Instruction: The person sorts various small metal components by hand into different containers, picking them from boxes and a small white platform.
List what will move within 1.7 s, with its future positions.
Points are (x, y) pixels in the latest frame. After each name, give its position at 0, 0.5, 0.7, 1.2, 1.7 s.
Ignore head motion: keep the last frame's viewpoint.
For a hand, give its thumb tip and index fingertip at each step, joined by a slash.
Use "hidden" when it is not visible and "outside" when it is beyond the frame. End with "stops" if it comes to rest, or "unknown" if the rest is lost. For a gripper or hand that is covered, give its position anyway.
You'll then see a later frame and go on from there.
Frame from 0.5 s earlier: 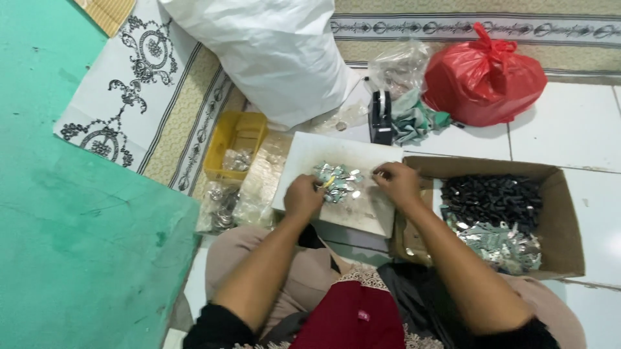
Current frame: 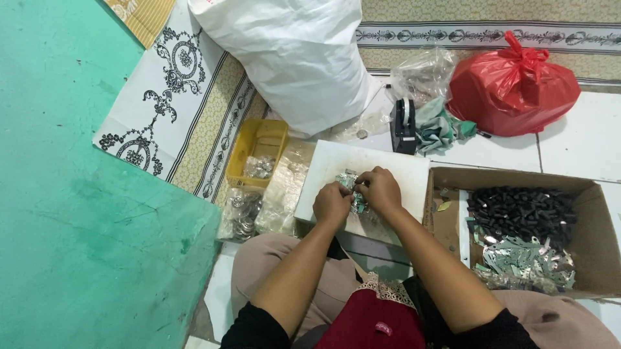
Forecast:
left hand: (351, 199)/(347, 196) (358, 190)/(354, 177) (417, 201)/(422, 186) (385, 187)/(387, 171) (267, 194)/(263, 181)
right hand: (359, 187)/(358, 182) (396, 182)/(399, 175) (466, 186)/(476, 181) (453, 174)/(459, 165) (279, 189)/(278, 177)

